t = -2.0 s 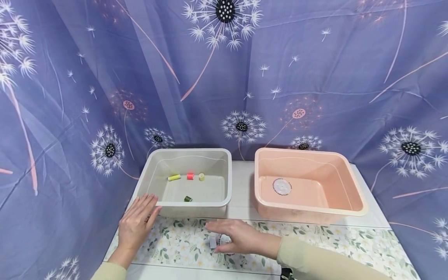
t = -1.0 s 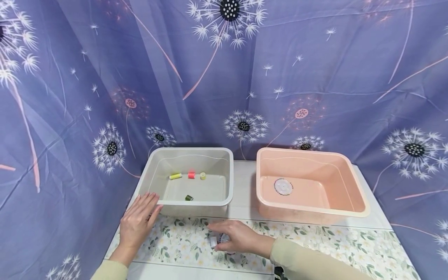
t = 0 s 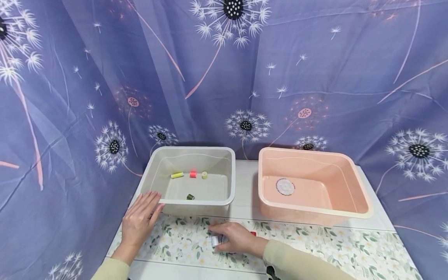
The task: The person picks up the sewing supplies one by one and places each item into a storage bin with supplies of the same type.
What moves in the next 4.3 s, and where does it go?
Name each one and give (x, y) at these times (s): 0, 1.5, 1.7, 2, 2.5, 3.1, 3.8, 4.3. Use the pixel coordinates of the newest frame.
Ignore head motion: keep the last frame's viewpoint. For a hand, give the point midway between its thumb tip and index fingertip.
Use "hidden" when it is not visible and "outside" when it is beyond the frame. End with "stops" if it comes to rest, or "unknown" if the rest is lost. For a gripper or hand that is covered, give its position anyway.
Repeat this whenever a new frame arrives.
white thread spool: (215, 241) (215, 241) (215, 241) (212, 241) (207, 235) (207, 210) (203, 186) (200, 177)
right hand: (214, 238) (214, 241) (215, 241) (212, 241) (207, 236) (208, 210) (203, 186) (199, 177)

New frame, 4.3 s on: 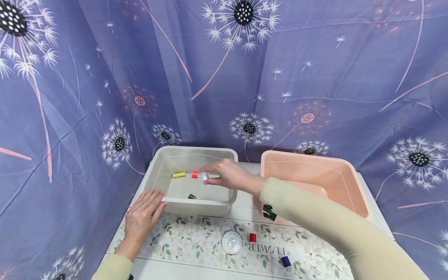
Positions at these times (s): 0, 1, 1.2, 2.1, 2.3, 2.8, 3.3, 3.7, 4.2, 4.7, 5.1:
white thread spool: (204, 177) (203, 162) (203, 162) (211, 176) stops
right hand: (203, 177) (203, 163) (204, 163) (209, 163) (209, 163) (215, 163) (220, 170) (223, 183) (227, 194) (232, 202) (237, 212)

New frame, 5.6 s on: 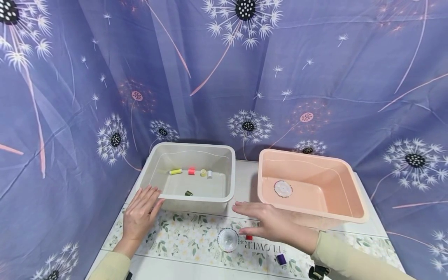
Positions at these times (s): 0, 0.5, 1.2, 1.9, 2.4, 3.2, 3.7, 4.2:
right hand: (238, 221) (242, 227) (247, 236) (249, 235) (250, 234) (248, 235) (248, 234) (245, 232)

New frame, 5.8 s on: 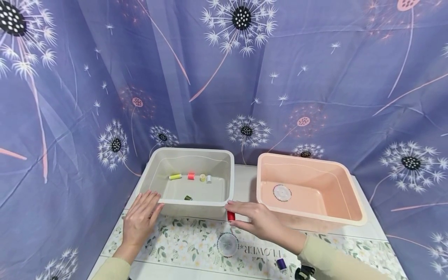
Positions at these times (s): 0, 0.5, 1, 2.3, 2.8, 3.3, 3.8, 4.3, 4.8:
dark red thread spool: (231, 215) (224, 200) (214, 184) (194, 167) (191, 165) (189, 162) (188, 163) (190, 163) (216, 184)
right hand: (230, 216) (224, 201) (214, 184) (194, 169) (190, 168) (188, 167) (188, 170) (190, 170) (195, 167)

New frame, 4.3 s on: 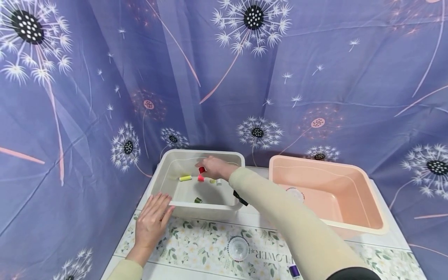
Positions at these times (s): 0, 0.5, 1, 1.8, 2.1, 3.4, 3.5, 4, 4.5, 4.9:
dark red thread spool: (202, 170) (231, 193) stops
right hand: (200, 172) (205, 169) (213, 169) (225, 177) (230, 181) (250, 201) (251, 202) (256, 207) (260, 214) (262, 221)

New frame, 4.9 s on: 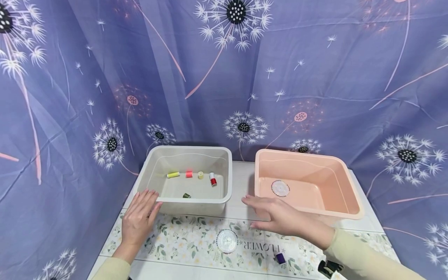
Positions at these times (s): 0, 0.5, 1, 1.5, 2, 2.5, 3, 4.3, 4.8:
right hand: (249, 213) (252, 221) (255, 230) (260, 237) (267, 245) (275, 251) stops

